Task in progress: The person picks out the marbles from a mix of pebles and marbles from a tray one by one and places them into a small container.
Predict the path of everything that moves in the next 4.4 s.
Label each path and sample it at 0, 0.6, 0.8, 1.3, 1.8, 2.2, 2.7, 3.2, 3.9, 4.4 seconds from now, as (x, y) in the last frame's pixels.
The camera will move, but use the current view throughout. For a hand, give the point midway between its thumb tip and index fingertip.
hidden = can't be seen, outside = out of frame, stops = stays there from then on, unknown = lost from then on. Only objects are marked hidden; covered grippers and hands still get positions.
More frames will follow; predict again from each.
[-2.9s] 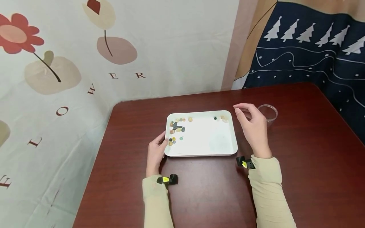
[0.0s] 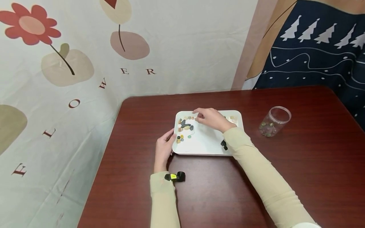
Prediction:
small pale green marble: (190, 118) (190, 118) (190, 118) (190, 118) (190, 118) (190, 119) (192, 120) (194, 120) (199, 119) (206, 118)
right hand: (189, 116) (186, 118) (185, 118) (184, 119) (184, 120) (186, 122) (187, 123) (189, 123) (194, 121) (201, 117)

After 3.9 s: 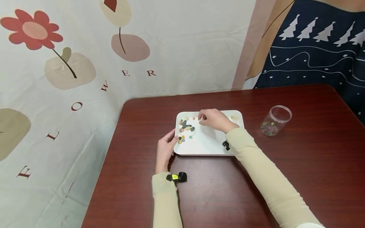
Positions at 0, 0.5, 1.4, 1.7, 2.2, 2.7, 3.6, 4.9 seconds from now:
small pale green marble: (200, 120) (206, 118) (227, 117) (233, 118) (244, 120) (249, 119) (275, 110) hidden
right hand: (194, 122) (201, 117) (221, 116) (227, 117) (240, 118) (247, 117) (275, 107) (283, 109)

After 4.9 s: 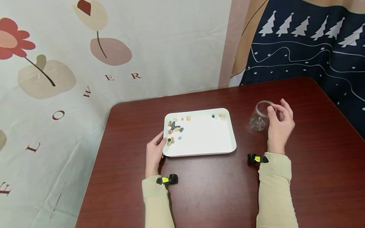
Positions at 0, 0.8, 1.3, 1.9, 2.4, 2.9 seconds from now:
right hand: (266, 105) (262, 106) (262, 106) (260, 106) (257, 105) (261, 103)

